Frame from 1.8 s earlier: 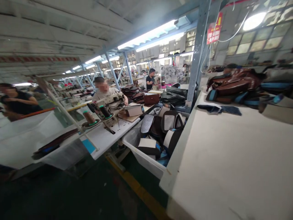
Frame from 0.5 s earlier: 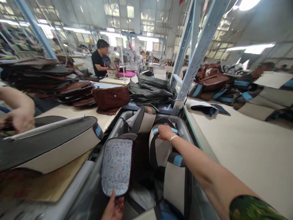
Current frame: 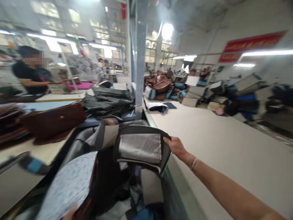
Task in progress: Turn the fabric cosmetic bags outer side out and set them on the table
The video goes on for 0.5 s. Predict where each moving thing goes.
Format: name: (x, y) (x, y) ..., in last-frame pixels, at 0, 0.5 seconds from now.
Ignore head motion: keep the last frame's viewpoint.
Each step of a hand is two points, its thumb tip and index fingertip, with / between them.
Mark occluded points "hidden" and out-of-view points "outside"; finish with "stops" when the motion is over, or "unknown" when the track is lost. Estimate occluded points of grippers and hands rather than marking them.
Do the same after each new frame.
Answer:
brown bag with pale blue patterned lining: (146, 165) (227, 122)
dark gray bag with light blue stripe and silver pocket: (141, 148) outside
right hand: (165, 140)/(167, 146) outside

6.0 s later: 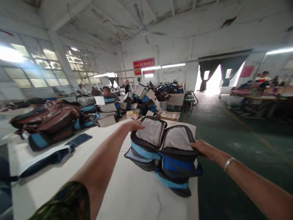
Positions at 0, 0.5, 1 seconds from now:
gray bag with light blue stripe: (147, 139) (117, 170) hidden
left hand: (145, 123)/(142, 121) (91, 201)/(90, 192) unknown

